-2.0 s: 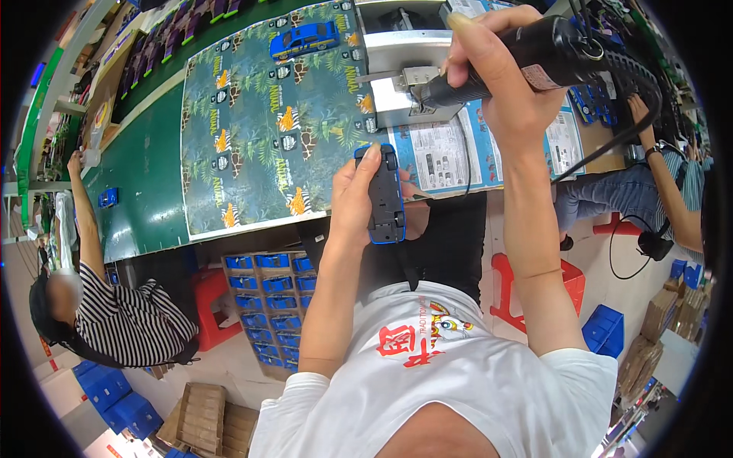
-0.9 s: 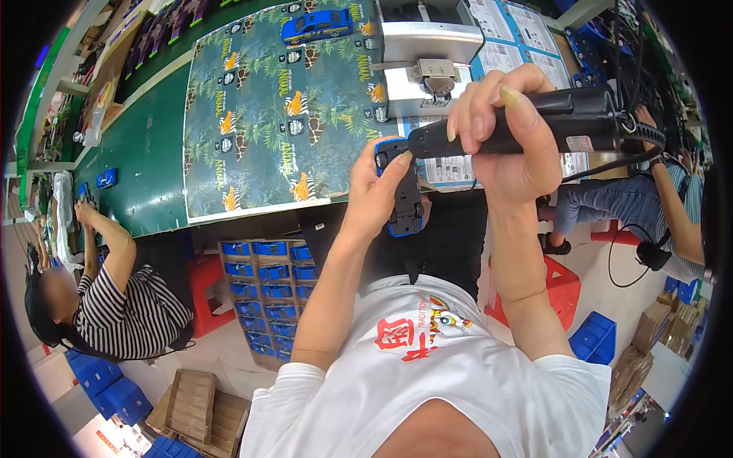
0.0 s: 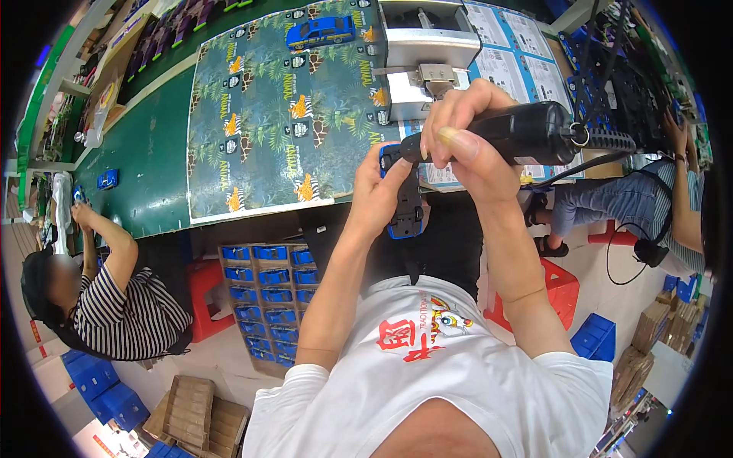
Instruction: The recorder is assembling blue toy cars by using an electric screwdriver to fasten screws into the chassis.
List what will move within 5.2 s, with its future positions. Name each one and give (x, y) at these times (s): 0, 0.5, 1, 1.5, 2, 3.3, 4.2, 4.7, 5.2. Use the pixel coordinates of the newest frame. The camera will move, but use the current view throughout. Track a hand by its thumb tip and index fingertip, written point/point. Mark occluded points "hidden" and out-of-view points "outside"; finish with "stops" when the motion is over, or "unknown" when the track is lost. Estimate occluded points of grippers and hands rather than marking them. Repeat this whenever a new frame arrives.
black electric screwdriver: (498, 135) (531, 62) (495, 106) (468, 136) (460, 144) (540, 143) (551, 132) (532, 108) (532, 108)
blue toy car: (401, 191) (364, 167) (362, 155) (360, 158) (360, 157) (166, 142) (284, 144) (312, 153) (311, 147)
left hand: (410, 158)/(406, 148) (364, 153)/(363, 120) (373, 152)/(355, 116) (376, 156)/(354, 117) (372, 149)/(363, 125) (207, 165)/(162, 159) (213, 125)/(284, 107) (243, 132)/(319, 116) (236, 140)/(309, 113)
right hand: (442, 137)/(459, 134) (484, 38)/(494, 43) (523, 66)/(493, 82) (415, 139)/(432, 142) (402, 185)/(416, 164) (541, 123)/(544, 125) (529, 157)/(550, 131) (355, 187)/(368, 148) (319, 179)/(339, 135)

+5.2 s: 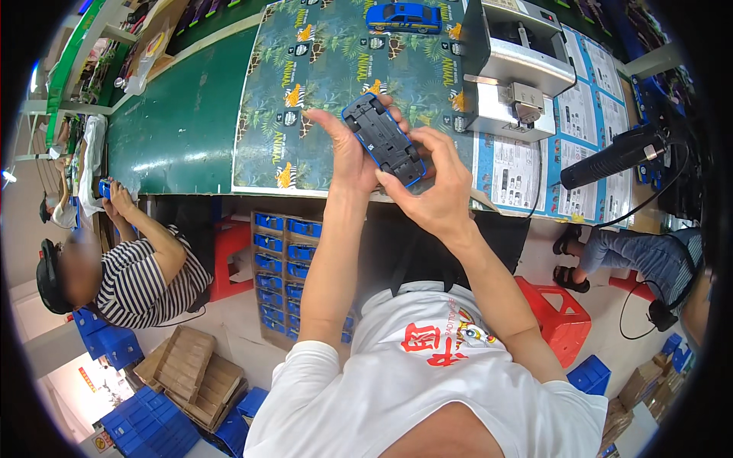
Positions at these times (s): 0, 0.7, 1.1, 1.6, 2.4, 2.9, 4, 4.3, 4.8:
left hand: (299, 116)/(385, 102) (307, 108)/(384, 94) (312, 106)/(400, 98) (303, 113)/(382, 105) (306, 116)/(387, 96) (305, 113)/(385, 99) unknown
right hand: (386, 175)/(416, 135) (411, 155)/(418, 143) (402, 138)/(413, 144) (395, 156)/(396, 151) (384, 176)/(410, 134) (388, 174)/(407, 136) (388, 171)/(409, 131) (392, 173)/(407, 134) (418, 162)/(411, 137)

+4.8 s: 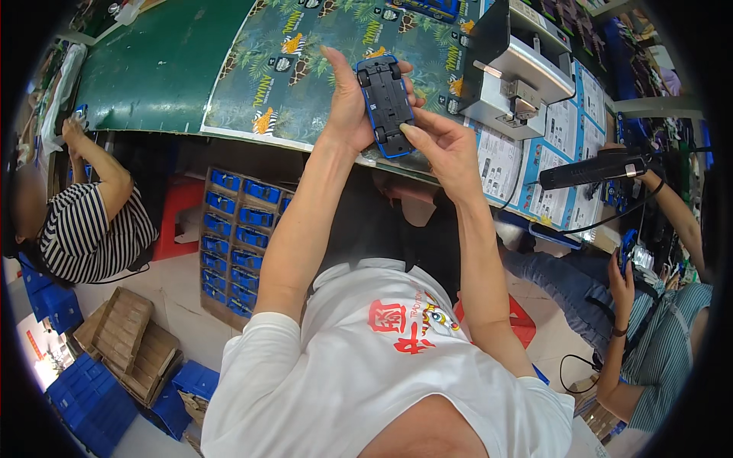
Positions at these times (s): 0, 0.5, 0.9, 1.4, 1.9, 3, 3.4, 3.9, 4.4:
blue toy car: (387, 106) (419, 96) (445, 106) (433, 115) (431, 129) (446, 123) (447, 127) (452, 127) (458, 124)
left hand: (314, 54)/(406, 70) (382, 90)/(370, 77) (404, 117)/(397, 106) (395, 116)/(394, 109) (396, 129)/(394, 121) (424, 159)/(418, 111) (432, 155)/(418, 104) (430, 125)/(421, 110) (421, 134)/(424, 102)
right hand: (407, 131)/(403, 107) (411, 133)/(424, 101) (410, 145)/(450, 112) (406, 147)/(441, 114) (398, 161)/(422, 127) (459, 139)/(439, 126) (463, 143)/(447, 126) (466, 141)/(443, 132) (475, 137)/(450, 126)

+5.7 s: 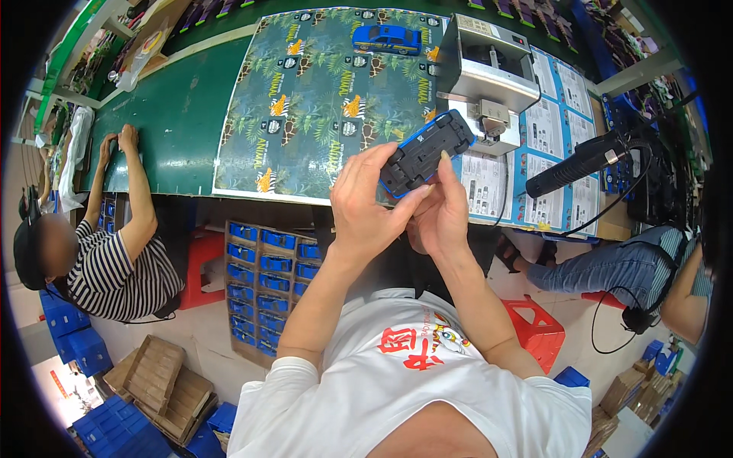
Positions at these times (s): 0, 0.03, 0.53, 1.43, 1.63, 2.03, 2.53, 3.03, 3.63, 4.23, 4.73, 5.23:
blue toy car: (426, 155) (425, 154) (418, 159) (372, 124) (343, 141) (281, 148) (274, 147) (274, 147) (398, 70) (400, 81) stops
blue toy car: hidden hidden hidden hidden hidden hidden hidden hidden hidden (608, 164) (604, 185) (528, 236)
left hand: (421, 190)/(395, 147) (421, 190)/(394, 148) (414, 189)/(389, 154) (286, 171)/(271, 158) (257, 185)/(244, 176) (249, 191)/(233, 183) (258, 172)/(242, 142) (303, 170)/(296, 133) (384, 100)/(370, 58) (364, 102)/(347, 70) (381, 133)/(367, 109) (529, 242)/(526, 219)
right hand: (449, 159)/(419, 157) (448, 160)/(418, 158) (436, 166)/(411, 160) (376, 148)/(387, 118) (367, 161)/(372, 124) (301, 164)/(295, 126) (365, 181)/(368, 152) (408, 189)/(422, 157) (489, 228)/(496, 219) (596, 170)/(608, 172) (598, 192)/(605, 197) (518, 261)/(539, 254)

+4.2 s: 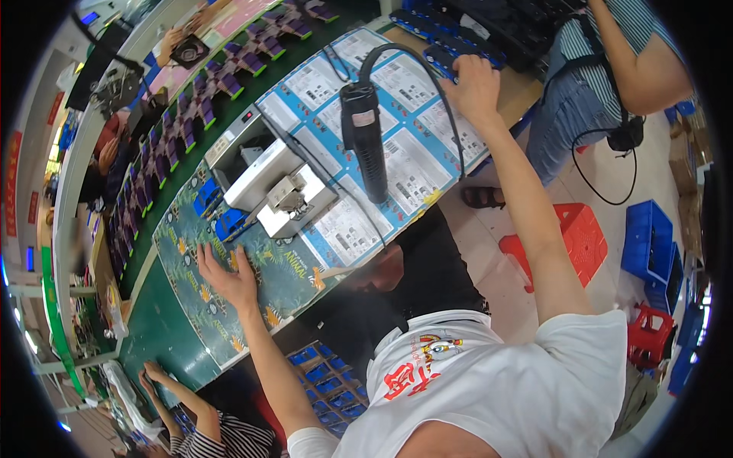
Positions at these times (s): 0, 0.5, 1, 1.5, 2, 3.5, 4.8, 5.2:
black electric screwdriver: (365, 140) (365, 140) (365, 140) (410, 114) (366, 164) (259, 181) (241, 254) (243, 245)
blue toy car: (449, 63) (472, 77) (409, 231) (269, 256) (281, 278) (294, 288) (299, 290) (292, 291)
left hand: (238, 249)/(208, 244) (257, 265)/(235, 262) (406, 242)/(395, 220) (243, 245)/(256, 238) (267, 268)/(270, 253) (269, 269)/(284, 265) (289, 269)/(292, 260) (283, 270)/(286, 262)
right hand: (445, 81)/(457, 68) (473, 90)/(485, 84) (428, 253)/(435, 233) (418, 90)/(417, 73) (370, 143)/(358, 127) (223, 199)/(238, 195) (220, 283)/(230, 273) (221, 284)/(227, 269)

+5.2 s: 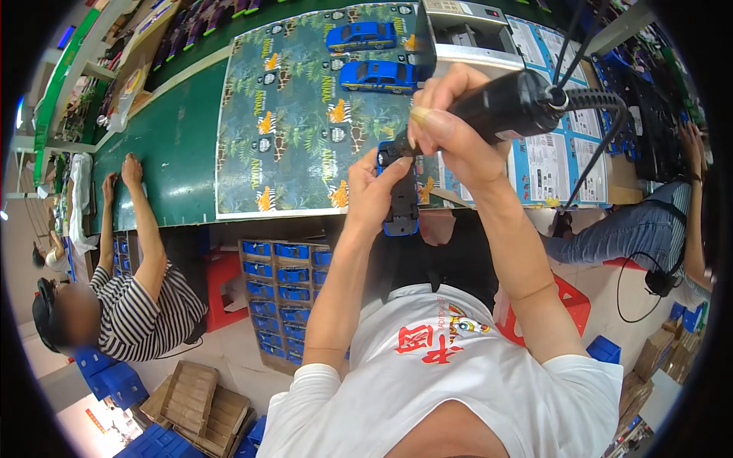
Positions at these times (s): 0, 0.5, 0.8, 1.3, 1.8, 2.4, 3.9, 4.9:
black electric screwdriver: (487, 114) (560, 123) (574, 98) (548, 99) (528, 152) (496, 150) (558, 191) (514, 255)
blue toy car: (397, 189) (355, 163) (347, 174) (373, 169) (383, 161) (387, 161) (377, 159) (409, 179)
left hand: (409, 163)/(412, 157) (333, 141)/(353, 133) (352, 175)/(346, 141) (382, 172)/(369, 130) (392, 156)/(380, 132) (395, 157)/(386, 134) (329, 130)/(384, 120) (420, 172)/(418, 149)
right hand: (419, 125)/(436, 118) (610, 116)/(597, 111) (582, 67)/(578, 76) (500, 68)/(494, 61) (535, 95)/(520, 115) (429, 132)/(454, 144) (591, 199)/(566, 175) (446, 307)/(475, 270)

